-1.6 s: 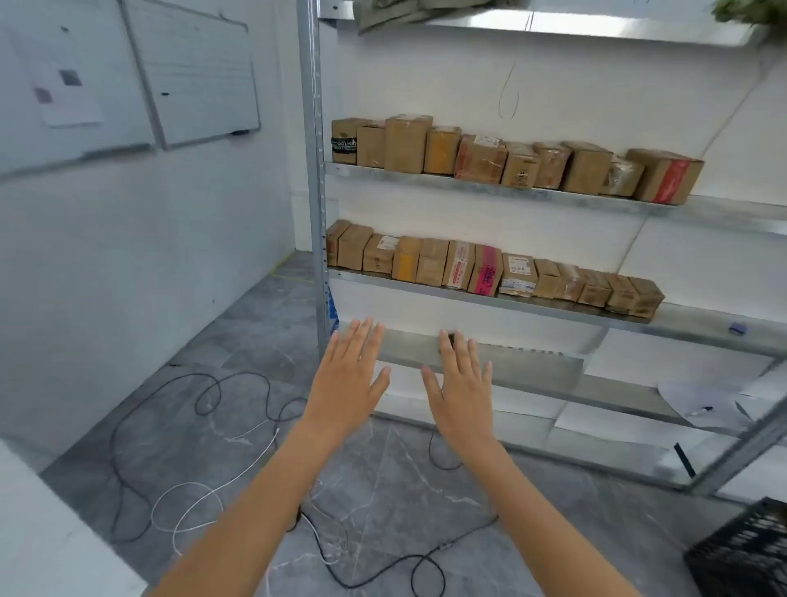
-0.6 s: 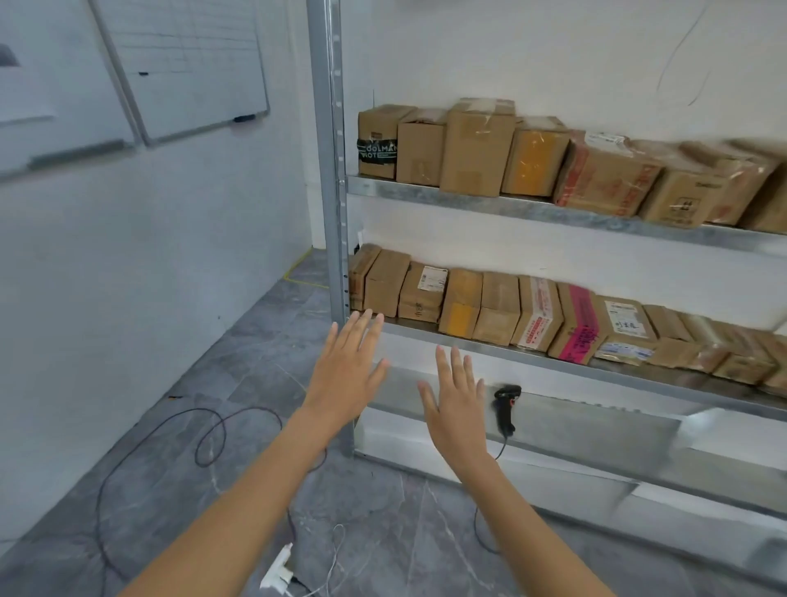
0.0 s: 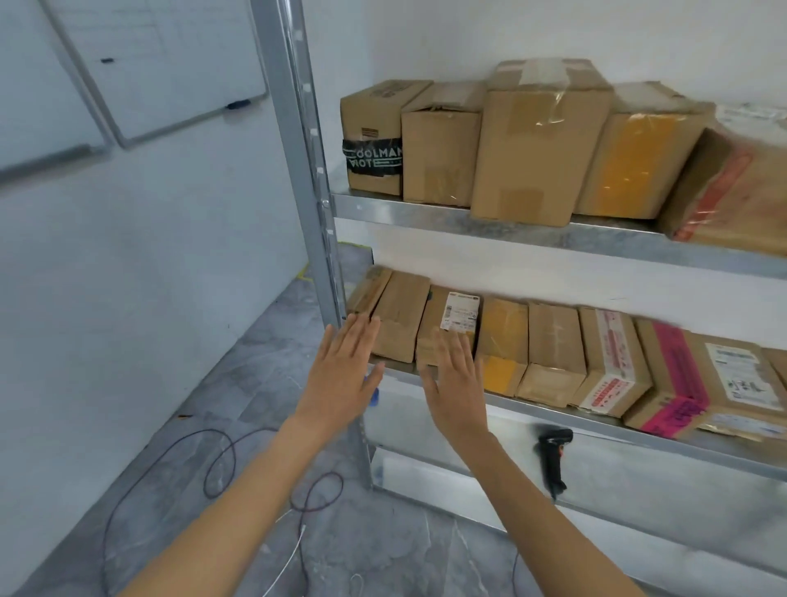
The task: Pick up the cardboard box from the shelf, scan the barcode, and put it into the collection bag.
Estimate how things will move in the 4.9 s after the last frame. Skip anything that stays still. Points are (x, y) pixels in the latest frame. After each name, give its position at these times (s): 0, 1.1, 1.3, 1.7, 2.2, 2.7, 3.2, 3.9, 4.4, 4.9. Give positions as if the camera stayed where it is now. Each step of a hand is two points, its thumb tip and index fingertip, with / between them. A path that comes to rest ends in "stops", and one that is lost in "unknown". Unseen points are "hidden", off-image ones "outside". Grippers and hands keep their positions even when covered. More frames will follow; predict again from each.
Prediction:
cardboard box with red print: (366, 295) (366, 307) (367, 304) (375, 286) (400, 284) (450, 350) (535, 413) (554, 417) (546, 419) (546, 408)
left hand: (381, 360)/(372, 316) (328, 344)/(325, 313) (327, 348)/(324, 317) (332, 347)/(331, 316) (358, 328)/(355, 297) (426, 324)/(414, 299) (542, 414)/(499, 360) (554, 413)/(536, 371) (491, 392)/(494, 378) (504, 400)/(525, 390)
right hand: (424, 360)/(439, 325) (347, 289)/(370, 272) (353, 288)/(371, 272) (356, 278)/(381, 260) (398, 286)/(429, 258) (465, 354)/(497, 318) (568, 417)/(592, 385) (557, 426)/(597, 403) (523, 434)/(585, 406) (517, 424)/(569, 398)

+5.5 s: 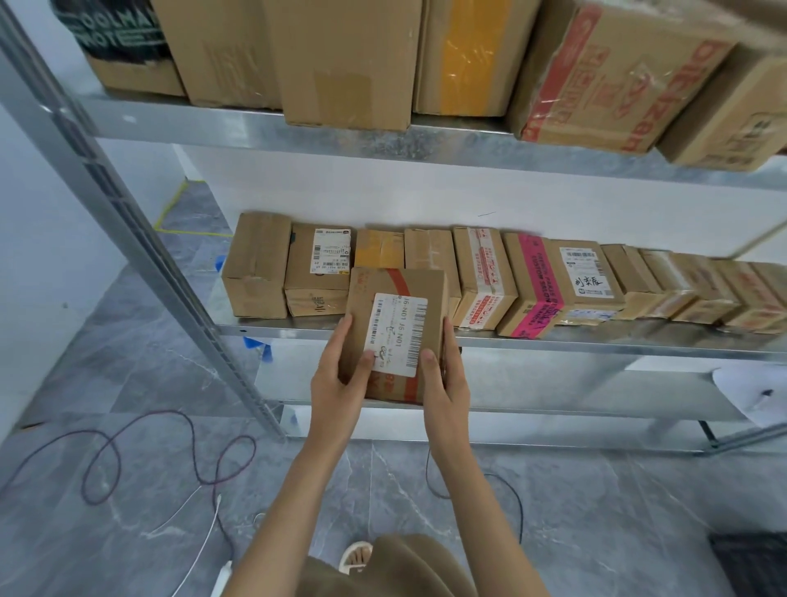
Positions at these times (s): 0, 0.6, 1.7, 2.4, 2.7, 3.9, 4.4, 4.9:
cardboard box with red print: (393, 335) (469, 394) (510, 440) (505, 431) (527, 442) (528, 369) (523, 358) (541, 371)
black barcode scanner: hidden hidden (463, 369) (452, 381) (466, 406) (442, 387) (437, 374) (479, 361)
left hand: (372, 348)/(349, 313) (445, 396)/(430, 363) (467, 395)/(446, 377) (455, 391)/(450, 383) (469, 425)/(460, 405) (433, 414)/(436, 345) (426, 405)/(432, 335) (487, 386)/(456, 320)
right hand: (425, 348)/(445, 315) (501, 410)/(513, 386) (535, 449)/(538, 433) (528, 439)/(534, 425) (555, 451)/(560, 433) (557, 346)/(551, 316) (552, 338)/(542, 308) (571, 354)/(561, 324)

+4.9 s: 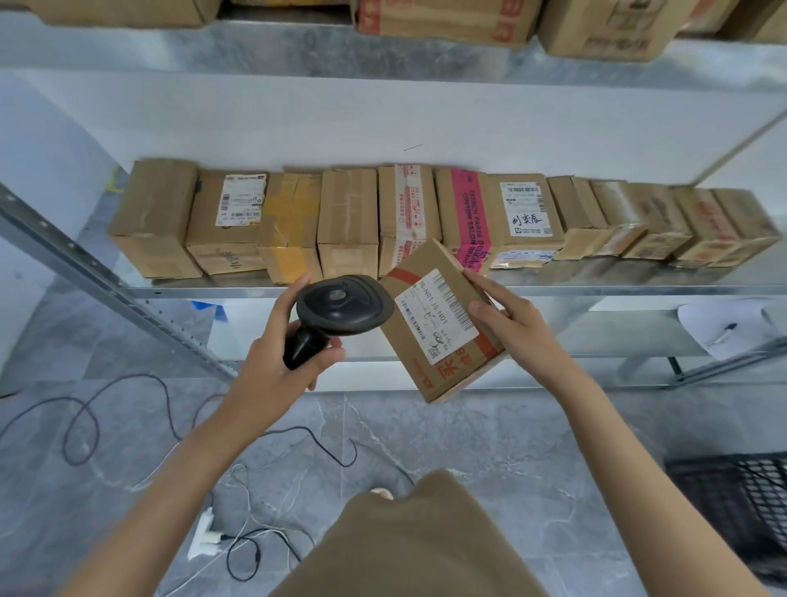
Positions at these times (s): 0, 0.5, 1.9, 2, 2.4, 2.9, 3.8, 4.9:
cardboard box with red print: (440, 320) (660, 375) outside outside outside outside outside outside
black barcode scanner: (332, 316) (582, 330) outside outside outside outside outside outside
left hand: (351, 342)/(312, 270) (589, 358)/(571, 291) outside outside outside outside outside outside
right hand: (471, 301)/(463, 269) (679, 378)/(688, 344) outside outside outside outside outside outside

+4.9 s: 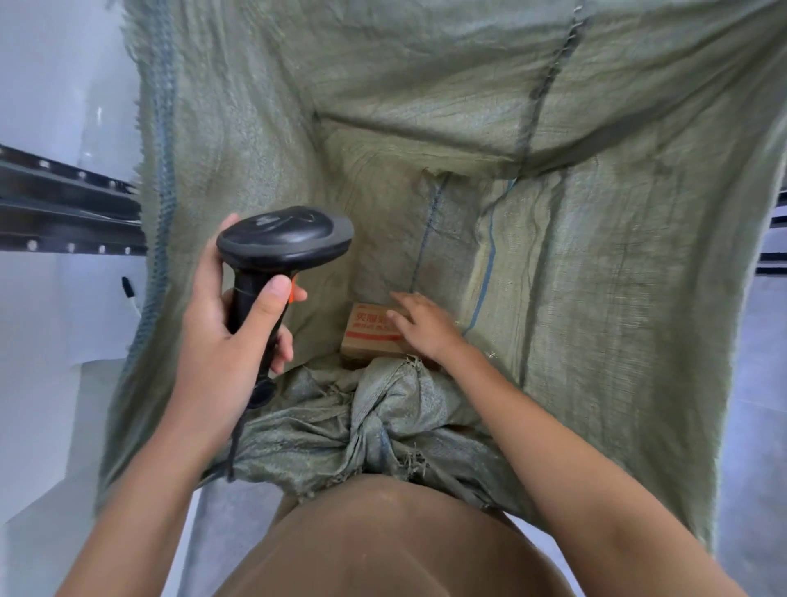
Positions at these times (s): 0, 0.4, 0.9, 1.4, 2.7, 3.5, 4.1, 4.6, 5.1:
cardboard box with red print: (378, 332) (354, 341) hidden hidden hidden hidden hidden hidden hidden
black barcode scanner: (273, 273) (152, 331) outside outside outside outside outside outside outside
left hand: (281, 270)/(242, 220) (147, 341)/(105, 283) outside outside outside outside outside outside outside
right hand: (388, 312)/(393, 293) (334, 297)/(339, 260) outside outside outside outside outside outside outside

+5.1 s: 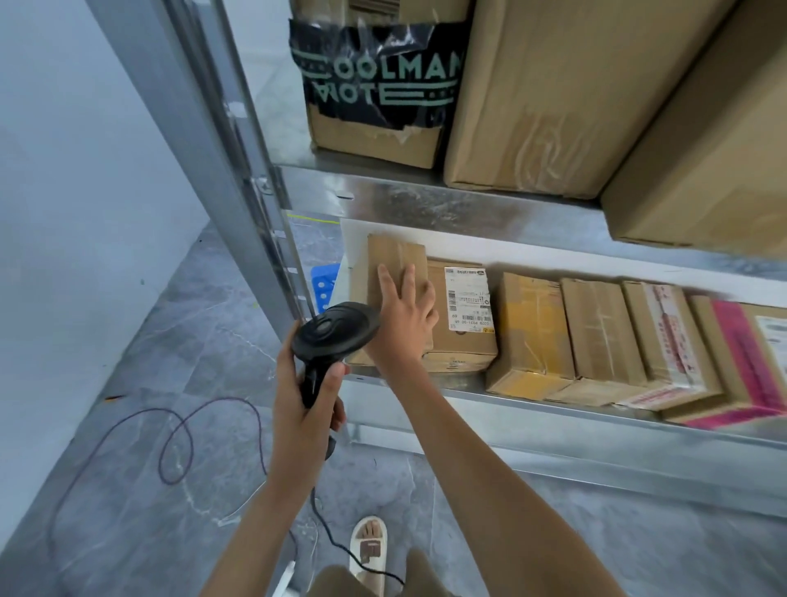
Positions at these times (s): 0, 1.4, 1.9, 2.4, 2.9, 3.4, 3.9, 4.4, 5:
black barcode scanner: (330, 352) (331, 358) (344, 363) (344, 358) (345, 369) (344, 387) (347, 396) (348, 396) (395, 371)
plain cardboard box with white label: (396, 295) (447, 353) (416, 343) (436, 354) (478, 332) (463, 344) (460, 349) (461, 346) (505, 349)
left hand: (339, 363)/(310, 320) (332, 357)/(320, 332) (344, 357)/(331, 330) (344, 359)/(339, 330) (347, 378)/(331, 331) (336, 413)/(332, 339) (338, 426)/(338, 352) (341, 429)/(344, 336) (389, 402)/(381, 320)
right hand: (361, 308)/(384, 263) (403, 407)/(501, 321) (408, 387)/(459, 307) (397, 400)/(456, 323) (464, 385)/(529, 321) (489, 387)/(508, 317) (484, 393)/(502, 322) (487, 391)/(505, 320) (539, 403)/(567, 328)

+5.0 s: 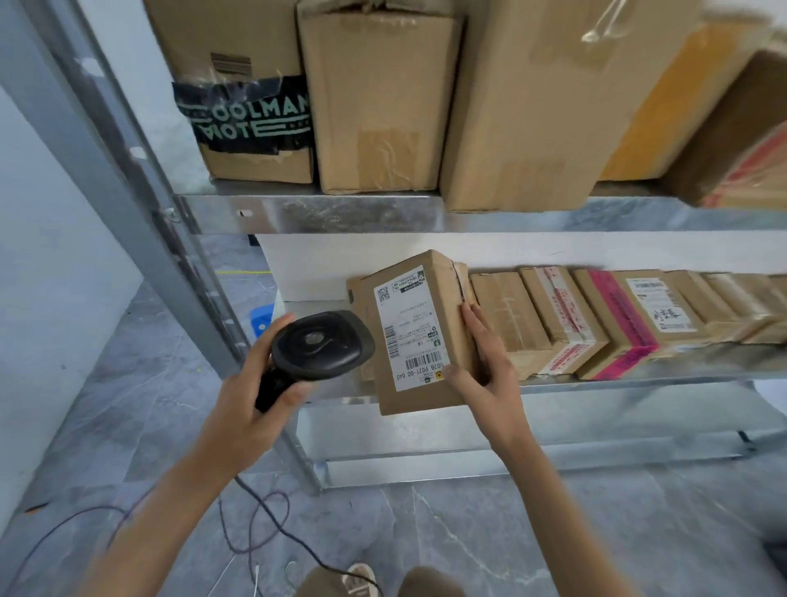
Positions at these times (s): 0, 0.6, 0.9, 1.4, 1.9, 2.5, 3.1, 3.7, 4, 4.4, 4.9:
black barcode scanner: (312, 356) (681, 390) outside outside outside outside outside outside outside outside outside
plain cardboard box with white label: (418, 332) (785, 417) outside outside outside outside outside outside outside outside outside
left hand: (311, 383)/(293, 315) (680, 420)/(668, 338) outside outside outside outside outside outside outside outside outside
right hand: (446, 366)/(459, 302) outside outside outside outside outside outside outside outside outside outside

